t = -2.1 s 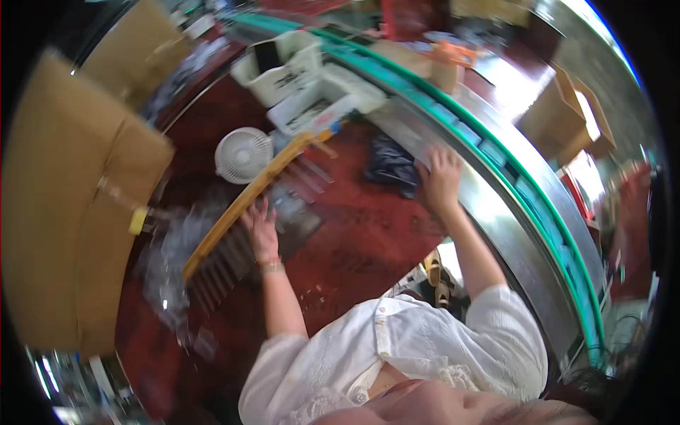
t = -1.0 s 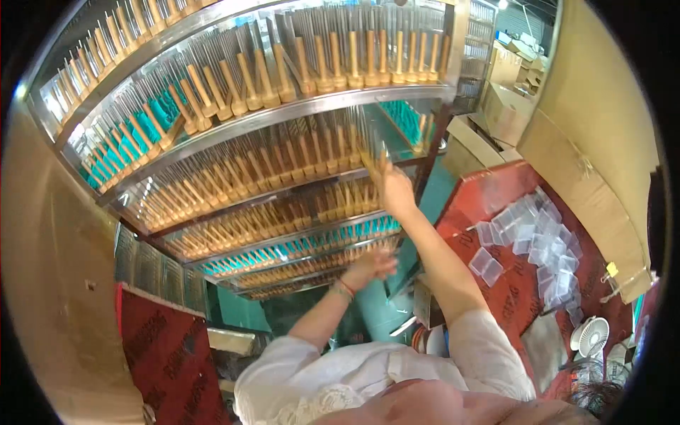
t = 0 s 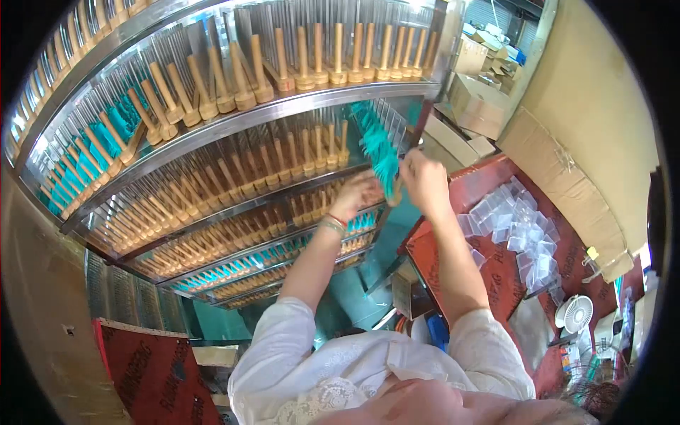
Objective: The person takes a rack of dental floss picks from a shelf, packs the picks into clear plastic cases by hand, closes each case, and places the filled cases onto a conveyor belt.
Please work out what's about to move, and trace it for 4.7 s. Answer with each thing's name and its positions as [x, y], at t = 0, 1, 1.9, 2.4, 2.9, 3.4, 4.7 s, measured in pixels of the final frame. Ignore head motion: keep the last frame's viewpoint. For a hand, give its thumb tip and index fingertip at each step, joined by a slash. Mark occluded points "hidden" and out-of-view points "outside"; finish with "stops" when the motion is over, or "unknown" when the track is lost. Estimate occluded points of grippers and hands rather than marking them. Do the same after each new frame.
wooden rack of teal floss picks: [379, 147] [543, 374] [553, 350] [570, 327] [565, 323] [555, 323] [554, 320]
clear hinged plastic case: [476, 258] [476, 258] [476, 258] [476, 258] [476, 258] [481, 267] [512, 330]
left hand: [373, 179]/[378, 174] [507, 393]/[508, 393] [526, 318]/[520, 325] [552, 298]/[546, 306] [545, 291]/[538, 299] [484, 274]/[481, 257] [531, 296]/[536, 281]
right hand: [404, 163]/[410, 165] [581, 408]/[583, 409] [568, 400]/[570, 398] [576, 386]/[581, 380] [582, 373]/[584, 368] [580, 375]/[583, 371] [511, 335]/[512, 334]

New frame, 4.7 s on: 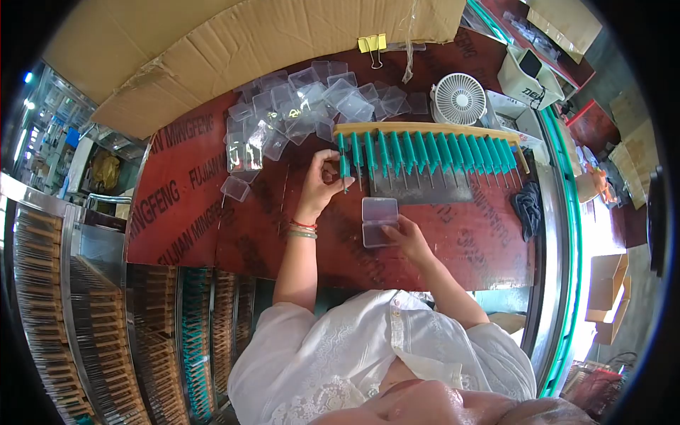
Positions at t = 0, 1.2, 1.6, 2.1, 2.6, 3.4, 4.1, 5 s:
clear hinged plastic case: [379, 221] [384, 212] [387, 210] [393, 213] [388, 213] [377, 223] [380, 222] [556, 272]
bunch of teal floss picks: [344, 166] [379, 224] [383, 222] [390, 225] [384, 224] hidden hidden hidden
bunch of teal floss picks: hidden [342, 143] [341, 145] [342, 145] [348, 209] hidden hidden hidden
left hand: [350, 179]/[340, 157] [343, 174]/[329, 155] [341, 156]/[339, 144] [340, 156]/[341, 142] [357, 215]/[348, 199] [381, 224]/[377, 208] [392, 225]/[383, 214] [275, 185]/[251, 181]
right hand: [385, 226]/[387, 220] [392, 209]/[384, 211] [395, 207]/[389, 209] [401, 210]/[395, 212] [397, 205]/[388, 209] [378, 232]/[385, 221] [394, 227]/[399, 214] [545, 275]/[561, 274]

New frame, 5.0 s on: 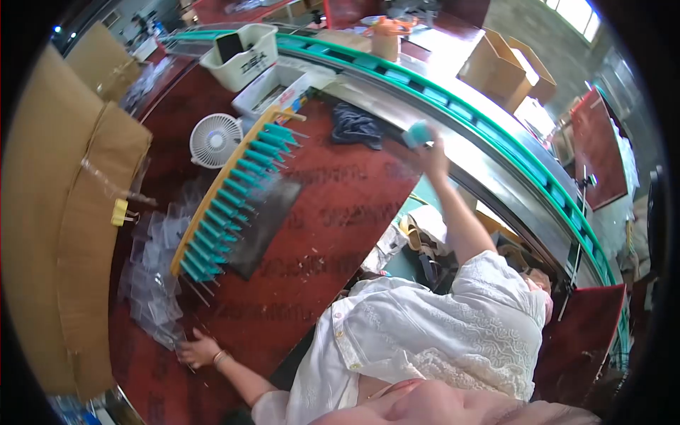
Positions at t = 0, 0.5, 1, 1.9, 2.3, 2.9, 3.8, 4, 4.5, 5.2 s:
clear hinged plastic case: [418, 135] [539, 164] hidden hidden hidden hidden hidden hidden hidden hidden
clear hinged plastic case: [185, 353] [260, 297] [279, 277] [264, 272] [245, 281] [246, 280] [260, 279] [266, 279] [250, 288] [424, 145]
bunch of teal floss picks: hidden hidden hidden [192, 278] [221, 300] [252, 290] [269, 286] [272, 287] hidden hidden
left hand: [193, 329]/[180, 341] [273, 296]/[268, 295] [231, 292]/[214, 293] [203, 280]/[189, 273] [222, 295]/[211, 292] [238, 291]/[214, 285] [272, 292]/[259, 284] [270, 284]/[245, 275] [252, 288]/[243, 280] [186, 283]/[181, 284]
right hand: [415, 148]/[425, 130] [536, 169]/[545, 164] [394, 184]/[391, 171] [267, 275]/[263, 266] [243, 275]/[243, 276] [250, 269]/[250, 272] [260, 265]/[262, 272] [268, 265]/[266, 266] [257, 288]/[254, 275] [430, 159]/[436, 144]

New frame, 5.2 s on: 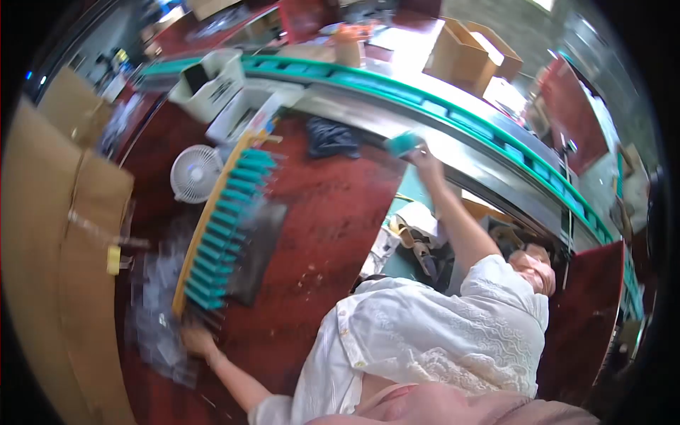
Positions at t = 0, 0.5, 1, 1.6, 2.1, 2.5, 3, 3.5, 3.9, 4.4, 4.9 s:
clear hinged plastic case: [403, 143] [503, 143] hidden hidden hidden hidden hidden hidden hidden hidden hidden
clear hinged plastic case: hidden [252, 320] [262, 313] [253, 299] [252, 308] [250, 303] [262, 287] [268, 273] [267, 275] [265, 288] [268, 283]
bunch of teal floss picks: hidden hidden [198, 303] [224, 315] [241, 328] [253, 316] [268, 295] [274, 281] [276, 284] hidden hidden
bunch of teal floss picks: hidden hidden hidden [187, 298] [187, 298] [187, 298] [187, 298] [191, 300] [243, 326] [265, 306] hidden
left hand: [193, 320]/[188, 322] [240, 323]/[237, 321] [215, 305]/[195, 302] [230, 313]/[213, 310] [234, 321]/[225, 319] [240, 317]/[230, 313] [216, 315]/[211, 305] [199, 302]/[193, 298] [244, 324]/[234, 321] [274, 305]/[261, 301] [281, 290]/[255, 281]
right hand: [410, 156]/[414, 141] [500, 141]/[508, 140] [277, 301]/[275, 276] [248, 290]/[250, 287] [249, 299]/[250, 307] [250, 294]/[250, 299] [257, 281]/[261, 284] [264, 269]/[268, 268] [271, 272]/[267, 271] stops

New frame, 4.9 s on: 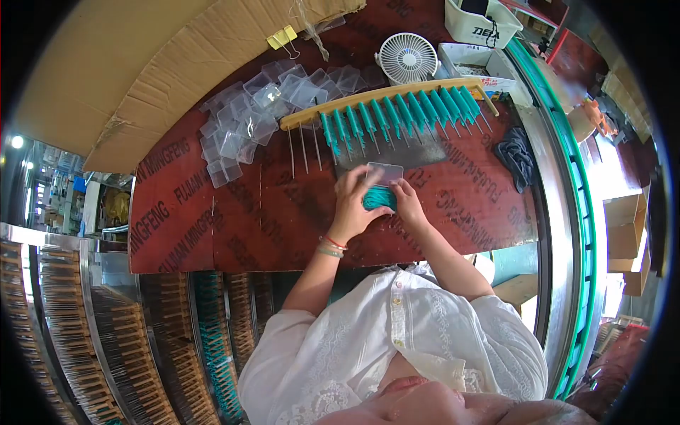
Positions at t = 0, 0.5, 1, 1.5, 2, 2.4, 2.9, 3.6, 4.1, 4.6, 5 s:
clear hinged plastic case: [381, 188] [363, 206] [375, 194] [389, 200] [393, 206] [581, 245] [594, 252] hidden hidden hidden hidden
left hand: [389, 204]/[380, 176] [331, 177]/[355, 172] [383, 198]/[376, 183] [404, 206]/[391, 189] [403, 209]/[396, 201] [394, 199]/[385, 183] [407, 204]/[398, 189] [285, 178]/[277, 170] [196, 67]/[182, 64] [229, 35]/[214, 27] [232, 90]/[244, 77]
right hand: [390, 182]/[384, 182] [364, 209]/[369, 190] [377, 208]/[386, 192] [403, 211]/[409, 189] [401, 219]/[412, 203] [567, 251]/[582, 247] [588, 254]/[592, 250] [589, 242]/[590, 238] [415, 220]/[419, 219] [421, 213]/[424, 208] [421, 212]/[423, 208]

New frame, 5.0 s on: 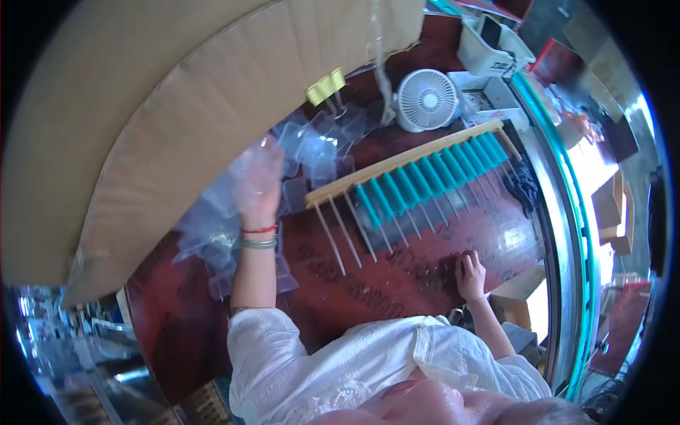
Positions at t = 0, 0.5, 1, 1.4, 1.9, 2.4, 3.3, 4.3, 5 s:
clear hinged plastic case: hidden hidden hidden [261, 176] [380, 318] [426, 259] [399, 241] [411, 252] [408, 251]
heap of clear plastic cases: [239, 191] [247, 187] [244, 192] [234, 200] [258, 190] [258, 198] stops
bunch of teal floss picks: hidden hidden hidden hidden hidden [368, 212] [391, 244] [403, 269] [408, 263]
left hand: [232, 158]/[248, 139] [219, 205]/[245, 185] [200, 232]/[205, 213] [249, 235]/[225, 216] [231, 204]/[214, 186] [383, 243]/[360, 222] [404, 249]/[386, 232] [415, 271]/[394, 251] [374, 214]/[360, 201]
right hand: [458, 264]/[460, 260] [406, 204]/[404, 187] [300, 120]/[295, 113] [266, 186]/[261, 175] [404, 296]/[386, 283] [416, 277]/[420, 256] [398, 240]/[411, 216] [417, 248]/[423, 224] [421, 244]/[410, 242]

